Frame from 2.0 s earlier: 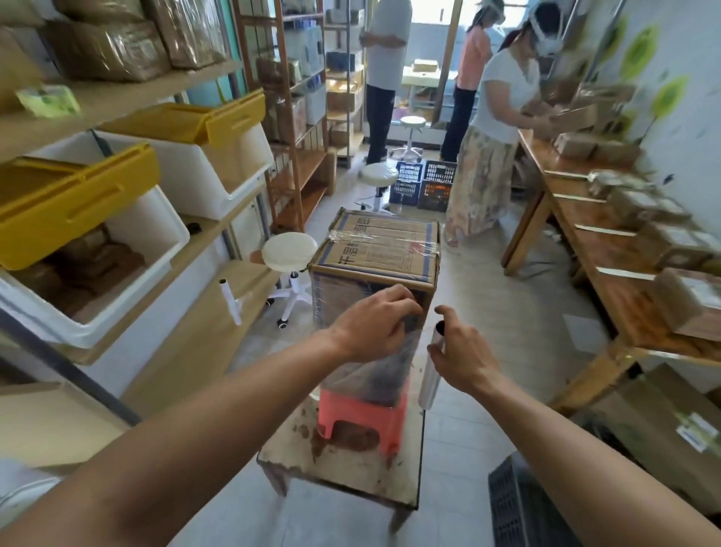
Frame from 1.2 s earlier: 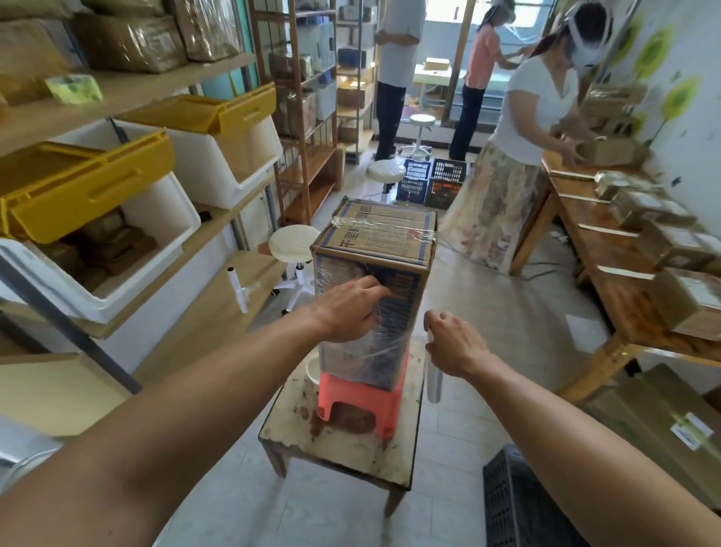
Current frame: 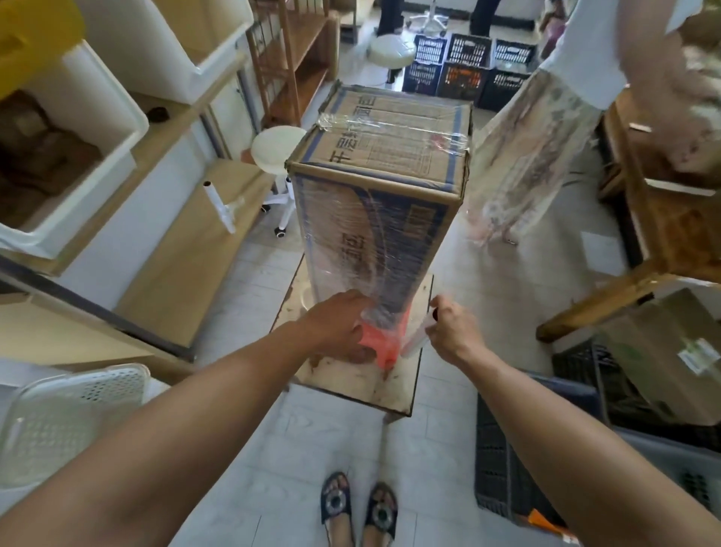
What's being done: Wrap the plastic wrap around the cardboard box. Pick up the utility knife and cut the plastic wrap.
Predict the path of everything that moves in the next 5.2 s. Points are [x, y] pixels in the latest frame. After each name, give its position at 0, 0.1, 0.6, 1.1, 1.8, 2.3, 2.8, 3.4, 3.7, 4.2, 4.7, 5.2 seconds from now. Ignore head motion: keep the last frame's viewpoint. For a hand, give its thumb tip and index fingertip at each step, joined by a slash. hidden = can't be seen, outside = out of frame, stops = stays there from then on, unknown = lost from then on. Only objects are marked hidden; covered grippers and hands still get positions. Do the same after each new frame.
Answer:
roll of clear plastic wrap: [419, 335] [415, 333] [403, 331] [406, 334] [419, 349] [425, 349] [430, 338] [394, 363] stops
left hand: [364, 326]/[373, 298] [366, 336]/[372, 305] [372, 345]/[365, 313] [356, 334]/[363, 308] [368, 343]/[370, 315] [370, 343]/[374, 319] [370, 342]/[373, 317] [366, 339]/[373, 309] [363, 336]/[374, 305] [327, 301]/[339, 261] outside outside
right hand: [434, 324]/[433, 309] [428, 323]/[427, 308] [398, 322]/[410, 305] [400, 326]/[421, 302] [432, 346]/[443, 323] [440, 348]/[448, 323] [458, 331]/[460, 306] [442, 340]/[447, 301] [426, 347]/[431, 307] [353, 323]/[354, 273] [43, 181]/[22, 81] outside

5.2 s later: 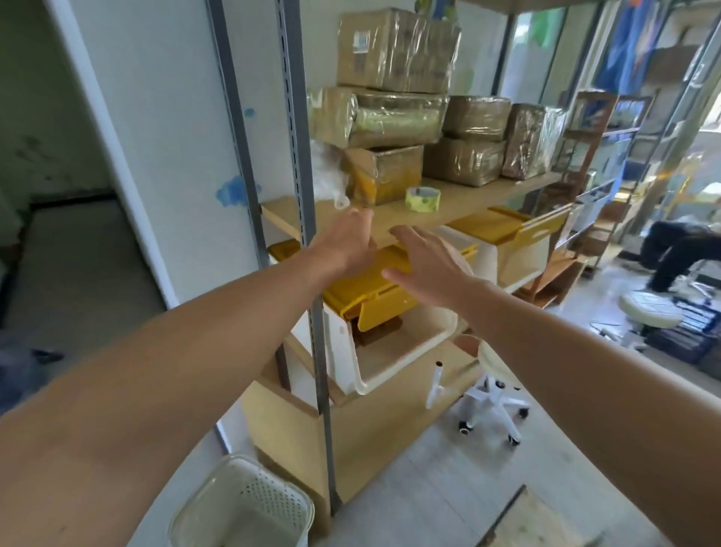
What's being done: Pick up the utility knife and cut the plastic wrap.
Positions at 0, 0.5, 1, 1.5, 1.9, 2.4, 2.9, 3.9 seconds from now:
yellow utility knife: [378, 233] [360, 213] [370, 205] [467, 251] [610, 423] outside hidden outside
left hand: [370, 236]/[371, 214] [369, 233]/[359, 227] [377, 228]/[369, 233] [450, 261]/[452, 252] [581, 358]/[596, 387] outside outside outside
right hand: [384, 265]/[391, 225] [383, 232]/[384, 216] [376, 215]/[378, 227] [470, 260]/[470, 254] [595, 407]/[587, 405] outside outside outside

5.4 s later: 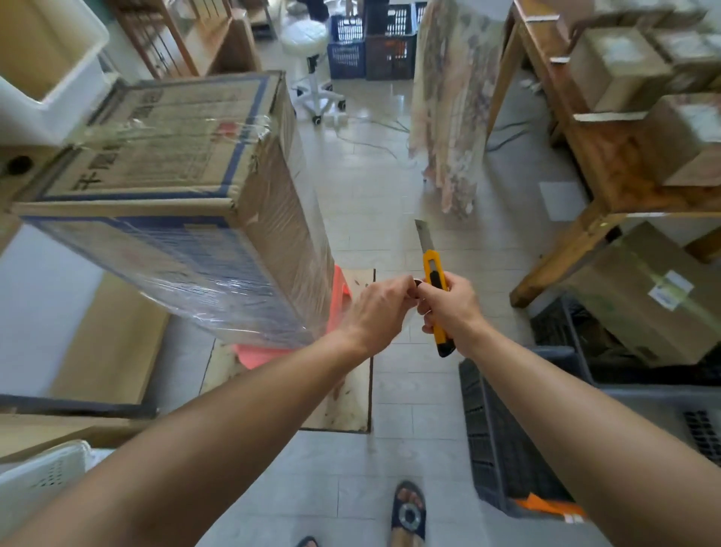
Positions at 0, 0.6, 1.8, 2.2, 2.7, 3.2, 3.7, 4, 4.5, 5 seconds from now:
roll of clear plastic wrap: [415, 289] [446, 324] [452, 296] [456, 296] [452, 292] [448, 294] [446, 286] [440, 288] [436, 283] [425, 287]
yellow utility knife: [436, 288] [491, 281] [471, 353] [435, 346] [398, 307] [387, 307] [392, 325] [391, 339] [390, 356] [401, 373]
left hand: [413, 294]/[410, 297] [436, 291]/[441, 266] [461, 265]/[462, 252] [474, 266]/[471, 239] [466, 264]/[462, 240] [463, 265]/[464, 236] [467, 256]/[464, 228] [456, 261]/[450, 237] [450, 261]/[445, 239] [436, 265]/[425, 255]
right hand: [413, 285]/[419, 295] [466, 286]/[481, 299] [463, 364]/[466, 383] [438, 359]/[438, 379] [394, 322]/[398, 328] [386, 324]/[388, 329] [397, 340]/[399, 343] [396, 353]/[398, 359] [394, 364]/[396, 372] [414, 398]/[412, 389]

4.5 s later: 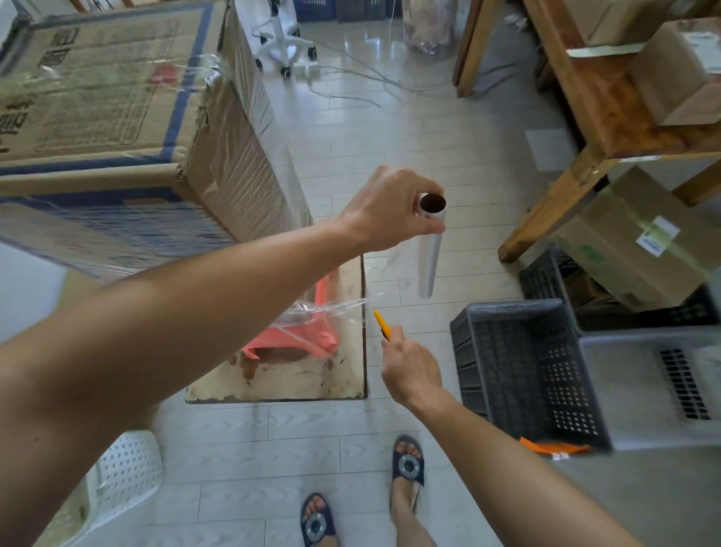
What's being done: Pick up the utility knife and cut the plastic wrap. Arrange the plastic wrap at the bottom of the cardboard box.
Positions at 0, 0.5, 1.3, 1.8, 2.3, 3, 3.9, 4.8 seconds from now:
roll of clear plastic wrap: [429, 248] [418, 252] [430, 226] [383, 279] [199, 403] [88, 376] [146, 340] [135, 342]
yellow utility knife: [383, 326] [396, 341] [395, 312] [420, 356] [306, 432] [190, 378] [188, 363] [175, 363]
left hand: [444, 223]/[438, 198] [429, 228]/[417, 218] [431, 216]/[429, 197] [384, 275]/[387, 245] [176, 411]/[191, 371] [66, 367]/[67, 333] [135, 355]/[141, 315] [129, 364]/[115, 304]
right hand: [388, 334]/[390, 342] [410, 365]/[407, 357] [403, 325]/[405, 330] [425, 367]/[428, 381] [316, 451]/[321, 462] [191, 388]/[192, 384] [187, 380]/[193, 369] [176, 361]/[181, 391]

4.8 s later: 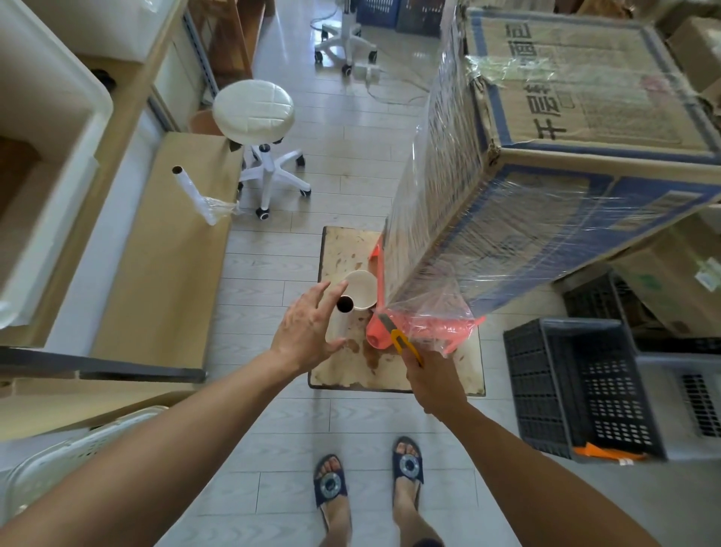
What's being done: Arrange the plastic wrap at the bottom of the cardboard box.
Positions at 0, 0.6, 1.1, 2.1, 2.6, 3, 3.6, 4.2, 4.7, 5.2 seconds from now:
yellow utility knife: [403, 343] [375, 355] [365, 354] [394, 362] stops
left hand: [348, 341]/[341, 280] [342, 344]/[310, 294] [337, 375]/[302, 327] [480, 367]/[439, 317] [453, 311]/[445, 321] [526, 322]/[528, 324] [549, 289]/[555, 305] [546, 295]/[571, 293] [530, 312]/[562, 287] [529, 309]/[557, 297]
right hand: [404, 342]/[411, 371] [376, 366]/[375, 365] [373, 351]/[373, 354] [481, 350]/[490, 341] [498, 354]/[500, 346] [498, 364]/[523, 324] [532, 311]/[527, 293] [533, 286]/[536, 296] [544, 318]/[543, 332] [519, 297]/[505, 289]

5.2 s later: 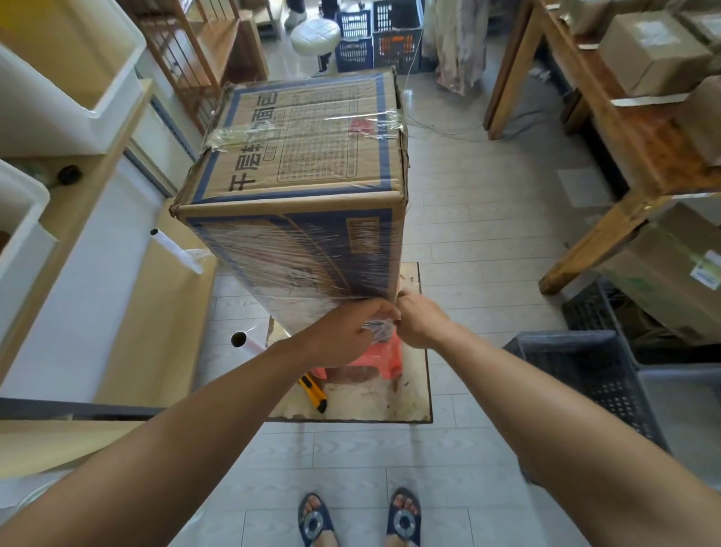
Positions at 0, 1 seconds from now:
left hand: [363, 332]/[397, 317] [332, 327]/[370, 312]
right hand: [400, 318]/[393, 312] [409, 263]/[372, 273]

